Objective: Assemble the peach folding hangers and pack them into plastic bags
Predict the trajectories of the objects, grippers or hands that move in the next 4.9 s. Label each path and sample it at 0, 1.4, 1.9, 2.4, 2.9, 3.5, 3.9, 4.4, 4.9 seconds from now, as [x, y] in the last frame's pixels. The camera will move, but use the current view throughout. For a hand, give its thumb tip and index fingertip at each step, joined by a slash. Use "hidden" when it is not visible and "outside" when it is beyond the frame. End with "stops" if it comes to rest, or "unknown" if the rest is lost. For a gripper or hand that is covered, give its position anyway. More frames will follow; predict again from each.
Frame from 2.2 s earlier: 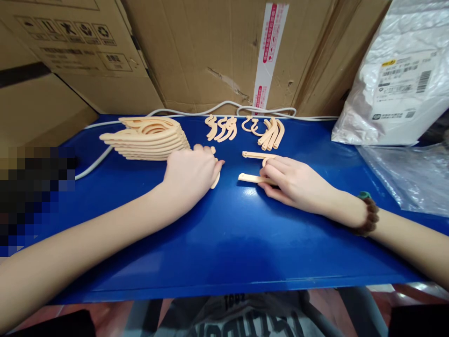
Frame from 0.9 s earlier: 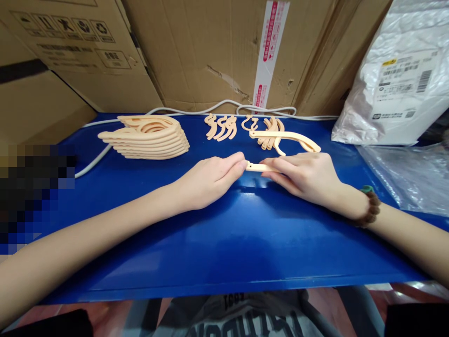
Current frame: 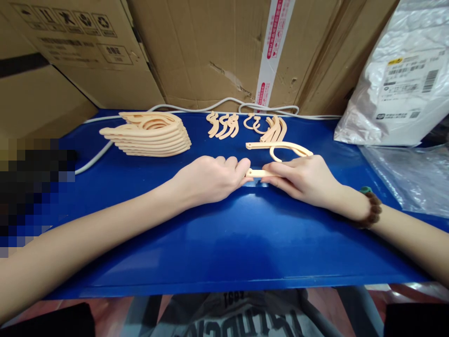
peach folding hanger: [281, 156] [282, 161] [280, 160] [277, 161] [264, 172] [247, 181] [234, 171] stops
small peach hanger end piece: [245, 174] [199, 166] [251, 150] [271, 168] [243, 164] hidden hidden hidden hidden
left hand: [250, 175]/[233, 174] [243, 189]/[239, 188] [242, 171]/[245, 173] [251, 185]/[262, 181] [233, 166]/[245, 158] [241, 174]/[238, 168] [224, 161]/[233, 158] [225, 160]/[230, 157] [225, 157]/[229, 154]
right hand: [265, 178]/[267, 174] [287, 148]/[274, 148] [288, 143]/[283, 141] [283, 151]/[275, 148] [272, 163]/[268, 164] [265, 182]/[254, 179] [261, 182]/[267, 180] [236, 125]/[236, 111] [231, 123]/[232, 113]

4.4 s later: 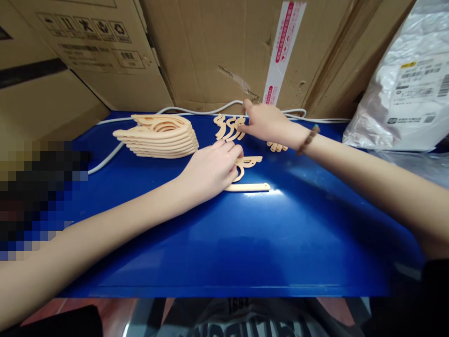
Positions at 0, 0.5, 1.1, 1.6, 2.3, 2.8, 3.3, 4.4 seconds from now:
peach folding hanger: [239, 174] [241, 172] [245, 180] [246, 168] [245, 168] [247, 171] [247, 180] [245, 173]
small peach hanger end piece: [236, 129] [233, 126] [283, 140] [274, 164] [276, 171] [285, 181] [288, 189] [267, 180]
left hand: [233, 163]/[237, 160] [232, 160]/[236, 157] [259, 192]/[252, 180] [261, 182]/[254, 181] [261, 181]/[259, 178] [261, 186]/[258, 187] [248, 175]/[258, 160] [254, 173]/[253, 162]
right hand: [243, 128]/[243, 114] [238, 126]/[239, 116] [279, 147]/[273, 145] [276, 165]/[277, 174] [273, 178]/[272, 171] [272, 185]/[284, 182] [270, 211]/[281, 191] [277, 186]/[262, 184]

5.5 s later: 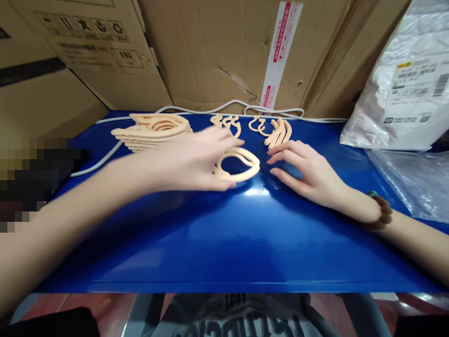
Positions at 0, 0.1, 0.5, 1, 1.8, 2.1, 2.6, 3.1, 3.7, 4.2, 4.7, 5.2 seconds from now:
peach folding hanger: [232, 165] [212, 136] [156, 115] stops
curved peach hanger arm: [282, 133] [282, 133] [282, 133] [282, 133] [282, 133] [284, 134] [296, 142] [319, 173] [266, 186] [237, 193] [242, 178] [236, 176]
curved peach hanger arm: [288, 132] [288, 132] [288, 132] [288, 132] [288, 132] [289, 134] [302, 142] [338, 164] [307, 160] [291, 173] [275, 189] [275, 189]
peach hanger hook: [263, 128] [263, 128] [263, 128] [263, 128] [263, 128] [263, 128] [263, 128] [263, 128] [263, 128] [263, 128] [263, 128] [264, 113]
left hand: [234, 179]/[241, 145] [217, 155]/[222, 122] [162, 131]/[169, 102] [158, 130]/[164, 106] [254, 193]/[265, 175] [259, 196]/[266, 180] [259, 195]/[266, 180] [260, 194]/[269, 163] [261, 192]/[271, 165] [249, 179]/[251, 178] [235, 183]/[253, 168] [243, 181]/[248, 160]
right hand: [273, 173]/[268, 167] [273, 171]/[269, 167] [269, 176]/[265, 169] [269, 176]/[265, 170] [278, 126]/[291, 124] [283, 125]/[287, 127] [288, 135]/[290, 138] [299, 155]/[302, 153] [277, 157]/[289, 164] [269, 159]/[280, 159] [264, 119]/[262, 122] [270, 120]/[274, 126]

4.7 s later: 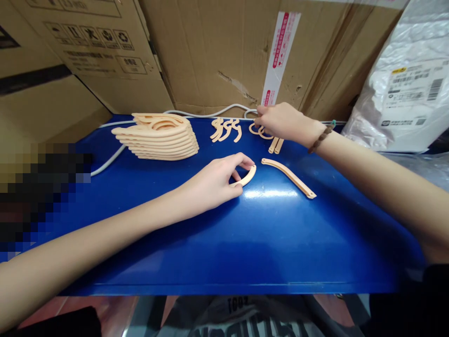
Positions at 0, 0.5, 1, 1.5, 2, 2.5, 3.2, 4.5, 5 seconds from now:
curved peach hanger arm: [243, 181] [238, 179] [238, 175] [241, 173] [244, 162] [242, 163] [244, 168] [238, 172] [231, 178]
curved peach hanger arm: [290, 174] [290, 174] [290, 174] [290, 174] [290, 174] [290, 174] [290, 174] [290, 174] [268, 171]
peach hanger hook: [263, 131] [264, 117] [263, 145] [265, 145] [268, 141] [270, 141] [267, 145] [266, 147] [249, 144]
left hand: [237, 186]/[254, 171] [244, 183]/[249, 163] [241, 177]/[239, 174] [240, 176]/[237, 177] [249, 165]/[247, 165] [247, 163]/[246, 164] [251, 170]/[255, 168] [251, 171]/[249, 173] [253, 162]/[246, 168]
right hand: [264, 122]/[262, 126] [271, 124]/[274, 129] [261, 147]/[269, 154] [262, 152]/[266, 148] [265, 150]/[269, 133] [267, 150]/[267, 125] [265, 154]/[259, 132] [260, 159]/[268, 125] [268, 173]/[263, 170]

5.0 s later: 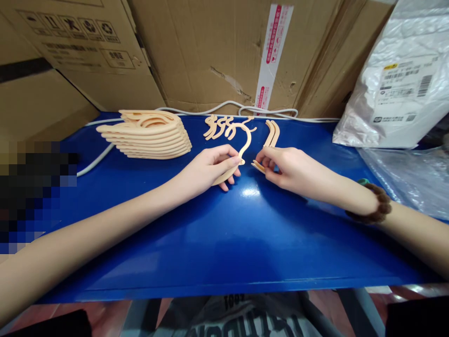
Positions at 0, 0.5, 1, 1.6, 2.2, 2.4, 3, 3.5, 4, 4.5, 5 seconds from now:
curved peach hanger arm: [224, 176] [219, 180] [215, 181] [211, 183] [215, 178] [215, 178] [217, 176] [222, 175] [224, 177] [258, 186] [259, 172]
curved peach hanger arm: [262, 168] [256, 177] [262, 169] [260, 169] [259, 174] [259, 175] [260, 176] [264, 168] [259, 147] [255, 147] [259, 154]
peach hanger hook: [243, 140] [242, 142] [241, 148] [238, 147] [243, 146] [242, 145] [243, 145] [247, 157] [249, 152] [257, 160] [266, 162]
left hand: [247, 159]/[239, 165] [245, 161]/[243, 165] [249, 164]/[245, 167] [243, 165]/[242, 166] [240, 165]/[241, 169] [238, 166]/[239, 169] [240, 168]/[242, 169] [246, 176]/[243, 172] [247, 178]/[244, 171] [249, 187]/[241, 181] [232, 160]/[219, 134]
right hand: [262, 170]/[258, 167] [253, 179]/[259, 175] [254, 173]/[257, 175] [250, 172]/[255, 174] [247, 177]/[254, 177] [247, 178]/[254, 178] [247, 178]/[253, 176] [253, 175]/[257, 172] [253, 164]/[254, 154] [271, 164]/[264, 159] [275, 155]/[270, 155]

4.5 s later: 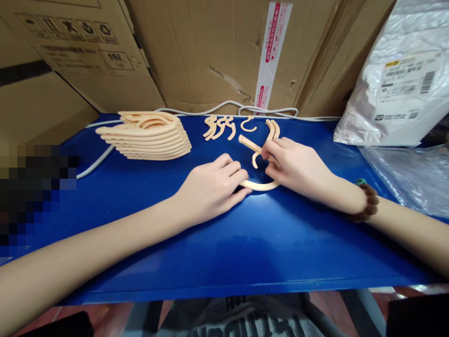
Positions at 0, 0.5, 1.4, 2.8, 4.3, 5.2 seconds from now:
curved peach hanger arm: [258, 186] [260, 172] [250, 169] [258, 166] [256, 171] [263, 170]
curved peach hanger arm: [255, 147] [259, 154] [271, 142] [274, 132] [264, 146] [259, 143]
peach hanger hook: [257, 160] [267, 162] [268, 150] [271, 142] hidden [264, 149]
small peach hanger end piece: [213, 128] [213, 125] [218, 178] [233, 164] [234, 175] [236, 175]
small peach hanger end piece: [209, 126] [208, 124] [218, 157] [219, 153] stops
left hand: [250, 187]/[241, 182] [232, 160]/[219, 134] [229, 162]/[220, 159] [246, 170]/[226, 175] [244, 178]/[225, 174] [244, 176]/[229, 173]
right hand: [272, 164]/[264, 159] [276, 154]/[271, 154] [253, 172]/[255, 170] [254, 170]/[260, 167] [251, 175]/[261, 173] [267, 142]/[265, 145]

